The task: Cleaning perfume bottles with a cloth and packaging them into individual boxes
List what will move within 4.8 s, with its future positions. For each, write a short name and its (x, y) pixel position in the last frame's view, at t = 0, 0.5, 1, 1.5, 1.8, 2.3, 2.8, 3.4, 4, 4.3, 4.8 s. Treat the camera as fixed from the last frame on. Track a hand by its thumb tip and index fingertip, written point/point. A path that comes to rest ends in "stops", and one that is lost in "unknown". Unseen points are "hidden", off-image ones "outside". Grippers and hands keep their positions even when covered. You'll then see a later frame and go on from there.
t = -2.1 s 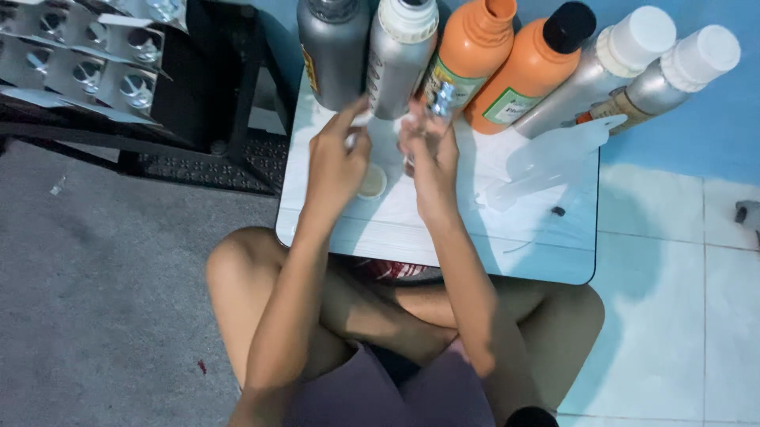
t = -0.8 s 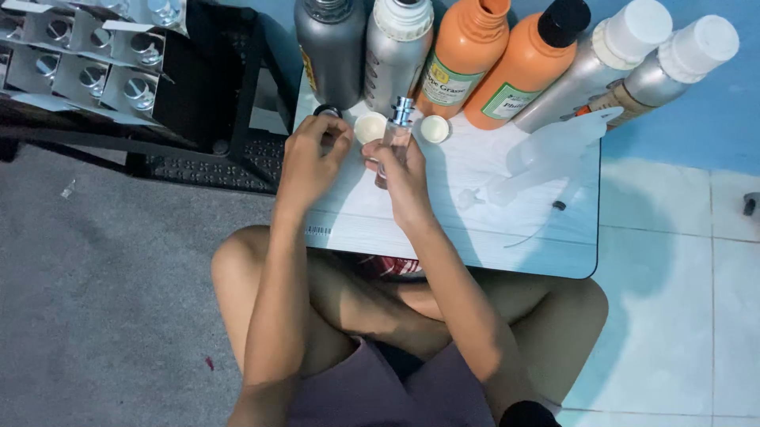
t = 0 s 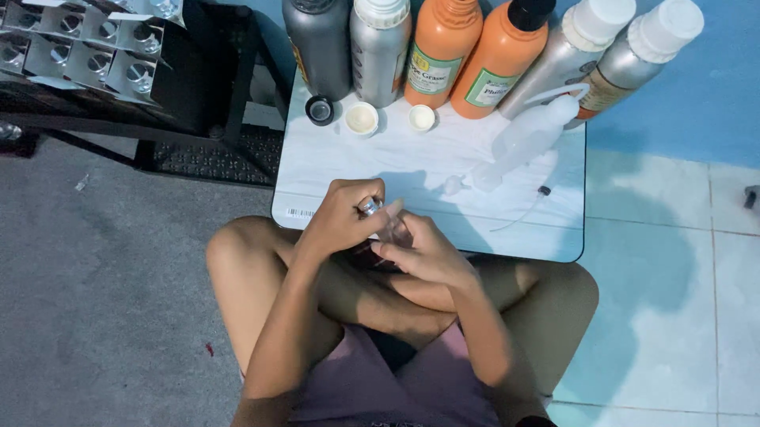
clear glass perfume bottle: (391, 229) (452, 223) (455, 219) (610, 148) outside (740, 71) outside outside (668, 161) outside (594, 176)
silver perfume cap: (370, 206) (295, 165) (347, 184) (345, 181) (345, 182) (395, 287) (424, 292) stops
left hand: (396, 209)/(370, 212) (323, 154)/(302, 184) (365, 169)/(348, 203) (363, 167)/(347, 200) (364, 169)/(342, 196) (408, 274)/(393, 285) (440, 288)/(424, 292) (441, 287)/(419, 295) (436, 286)/(421, 289) (439, 291)/(422, 295) (436, 294)/(426, 287)
right hand: (380, 244)/(386, 241) (440, 246)/(444, 236) (451, 226)/(461, 201) (595, 147)/(626, 128) outside outside outside outside outside/(709, 150) outside (716, 156)/(603, 157)

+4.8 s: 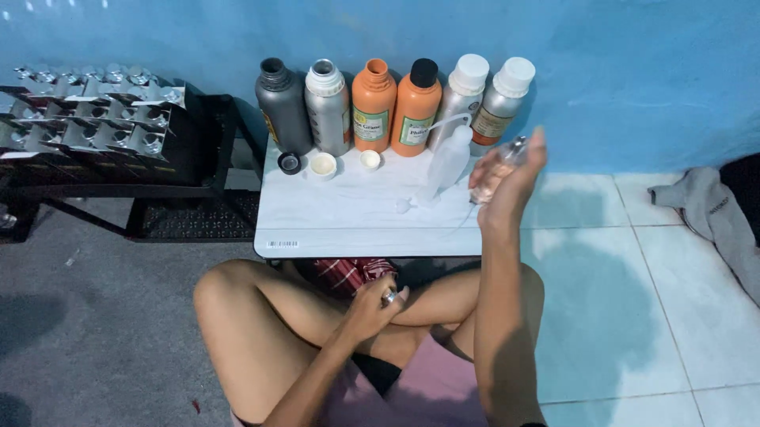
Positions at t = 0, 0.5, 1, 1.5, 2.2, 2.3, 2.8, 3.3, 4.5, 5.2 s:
clear glass perfume bottle: (496, 176) (421, 218) (401, 234) (383, 229) (386, 229) (383, 219) (383, 219) (383, 219) (383, 209) (393, 224)
silver perfume cap: (389, 297) (330, 209) (405, 211) (382, 202) (386, 204) (386, 202) (386, 202) (386, 202) (378, 186) (392, 192)
red plaid cloth: (353, 274) (353, 274) (353, 274) (353, 274) (353, 274) (353, 274) (370, 276) (429, 301) (364, 169) (377, 184)
left hand: (403, 297)/(393, 294) (350, 224)/(324, 186) (416, 216)/(415, 195) (389, 195)/(390, 182) (392, 277)/(386, 285) (393, 280)/(377, 297) (361, 290)/(359, 289) (428, 320)/(433, 317) (366, 189)/(360, 175) (371, 203)/(378, 206)
right hand: (546, 139)/(489, 156) (396, 227)/(404, 217) (391, 234)/(390, 238) (377, 225)/(371, 219) (370, 228)/(394, 190) (394, 238)/(408, 216) (389, 277)/(386, 272) (375, 290)/(378, 284) (373, 211)/(367, 177) (376, 223)/(376, 204)

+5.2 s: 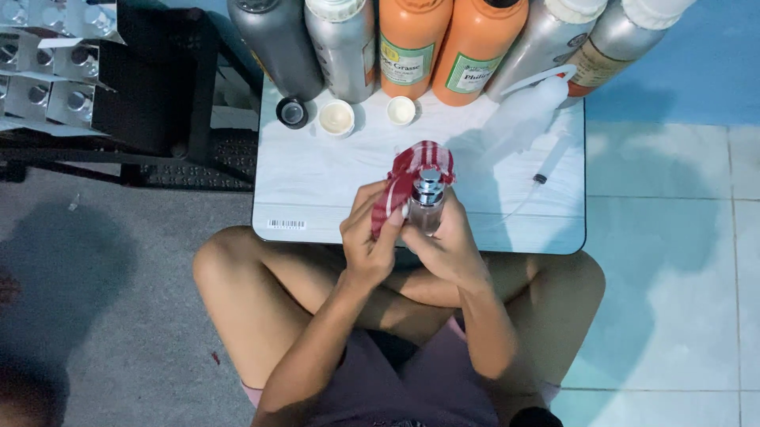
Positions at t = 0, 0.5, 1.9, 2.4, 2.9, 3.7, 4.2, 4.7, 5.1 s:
clear glass perfume bottle: (425, 211) (448, 219) (418, 256) (421, 267) (416, 257) (396, 245) (489, 231) (536, 242) (541, 242)
silver perfume cap: (429, 184) (471, 175) (401, 226) (394, 237) (393, 229) (366, 232) (475, 204) (547, 213) (556, 212)
red plaid cloth: (407, 178) (404, 217) (389, 216) (395, 222) (361, 219) (350, 207) (275, 180) (384, 202) (412, 176)
left hand: (397, 205)/(407, 207) (414, 255)/(421, 265) (355, 259)/(394, 217) (371, 250)/(397, 225) (381, 255)/(358, 232) (341, 225)/(336, 211) (307, 198)/(304, 180) (408, 242)/(408, 208) (431, 201)/(433, 180)
right hand: (403, 221)/(405, 198) (427, 219)/(442, 191) (439, 237)/(406, 267) (440, 218)/(386, 271) (433, 212)/(390, 239) (401, 213)/(407, 255) (523, 191)/(473, 235) (619, 223)/(515, 215) (622, 222)/(522, 216)

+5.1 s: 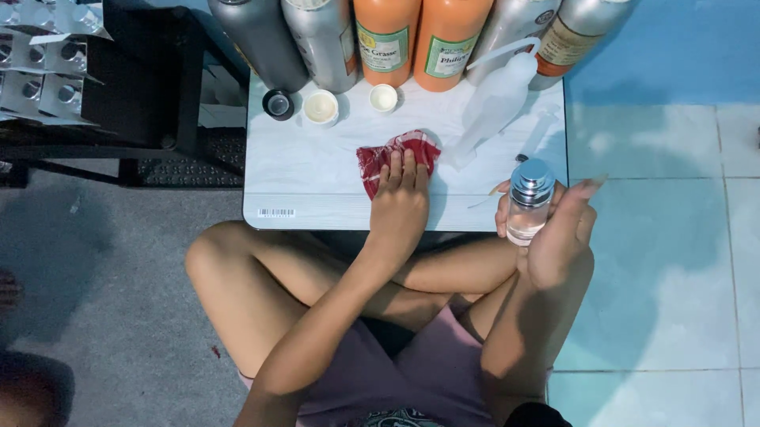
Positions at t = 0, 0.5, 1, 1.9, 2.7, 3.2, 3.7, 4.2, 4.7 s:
clear glass perfume bottle: (525, 217) (538, 198) (551, 190) (538, 185) (535, 189) (621, 199) (690, 225) (657, 210) (644, 213)
silver perfume cap: (532, 181) (555, 157) (573, 147) (561, 140) (557, 143) (675, 153) outside (725, 171) (710, 172)
red plaid cloth: (398, 160) (408, 136) (413, 123) (397, 137) (321, 190) (422, 234) (522, 213) (526, 175) (518, 170)
clear plastic syringe: (533, 140) (533, 140) (533, 140) (533, 140) (533, 140) (533, 140) (533, 140) (540, 130) (542, 125)
left hand: (419, 186)/(421, 165) (430, 159)/(431, 139) (439, 141)/(438, 121) (417, 155)/(416, 142) (344, 208)/(343, 197) (453, 296)/(439, 258) (531, 247)/(539, 222) (545, 195)/(541, 173) (539, 196)/(534, 168)
right hand: (595, 188)/(503, 191) (605, 178)/(517, 176) (623, 168)/(533, 173) (605, 159)/(522, 169) (601, 160)/(521, 172) (712, 186)/(626, 200) outside/(687, 210) (757, 206)/(648, 191) (747, 203)/(637, 216)

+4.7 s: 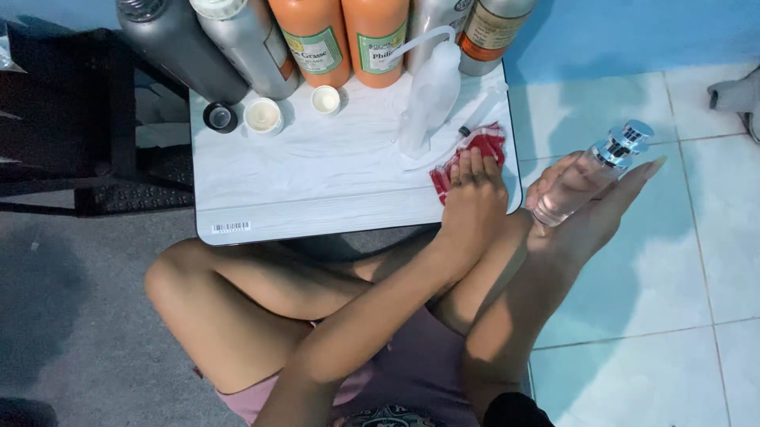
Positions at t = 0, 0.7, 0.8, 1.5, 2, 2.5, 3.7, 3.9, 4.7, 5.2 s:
clear glass perfume bottle: (571, 189) (502, 192) (489, 194) (444, 194) (394, 209) (369, 232) (363, 249) (364, 252) (363, 266) (374, 253)
silver perfume cap: (623, 142) (529, 144) (514, 143) (453, 143) (393, 157) (362, 187) (350, 214) (350, 223) (349, 247) (376, 223)
red plaid cloth: (469, 158) (375, 204) (348, 202) (207, 188) (291, 216) (324, 208) (301, 203) (298, 204) (303, 261) (345, 227)
left hand: (492, 181)/(483, 154) (391, 228)/(392, 208) (364, 230)/(366, 208) (229, 203)/(220, 186) (283, 241)/(286, 222) (323, 237)/(325, 212) (309, 234)/(302, 221) (309, 240)/(306, 230) (326, 259)/(312, 239) (350, 252)/(323, 203)
right hand: (658, 170)/(567, 193) (568, 159)/(491, 191) (553, 158)/(472, 182) (493, 156)/(427, 183) (435, 166)/(369, 186) (388, 199)/(358, 195) (389, 201)/(353, 263) (381, 206)/(355, 272) (381, 213)/(385, 271) (396, 199)/(395, 195)

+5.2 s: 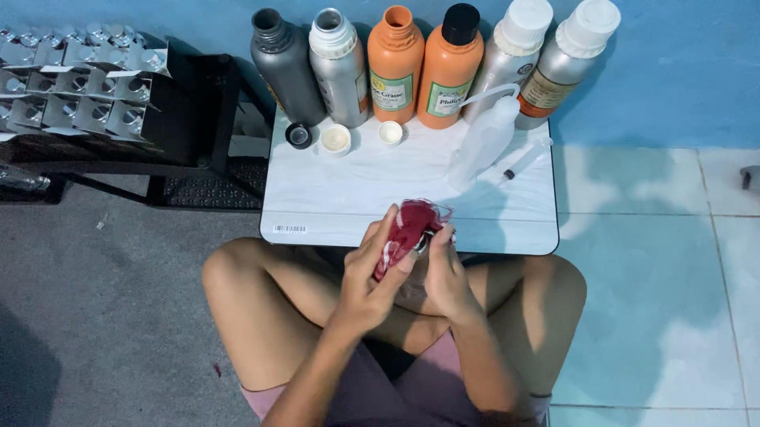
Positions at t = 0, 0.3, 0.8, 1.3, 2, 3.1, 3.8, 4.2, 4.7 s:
clear glass perfume bottle: (417, 268) (435, 240) (449, 227) (414, 243) (414, 235) (419, 224) (422, 218) (430, 214) (413, 216)
silver perfume cap: (422, 241) (439, 206) (478, 184) (426, 203) (413, 203) (406, 201) (422, 180) (442, 157) (424, 159)
red plaid cloth: (407, 232) (421, 232) (420, 263) (391, 266) (398, 235) (389, 233) (409, 246) (401, 251) (376, 257)
left hand: (408, 255)/(393, 208) (427, 266)/(419, 229) (427, 304)/(434, 278) (388, 276)/(396, 249) (396, 264)/(390, 226) (369, 247)/(383, 217) (404, 252)/(409, 221) (411, 257)/(396, 233) (374, 260)/(376, 243)
right hand: (447, 219)/(440, 220) (459, 228)/(438, 229) (486, 215)/(431, 208) (444, 232)/(389, 214) (427, 225)/(402, 185) (411, 238)/(440, 177) (432, 224)/(430, 191) (450, 213)/(412, 198) (431, 217)/(402, 199)

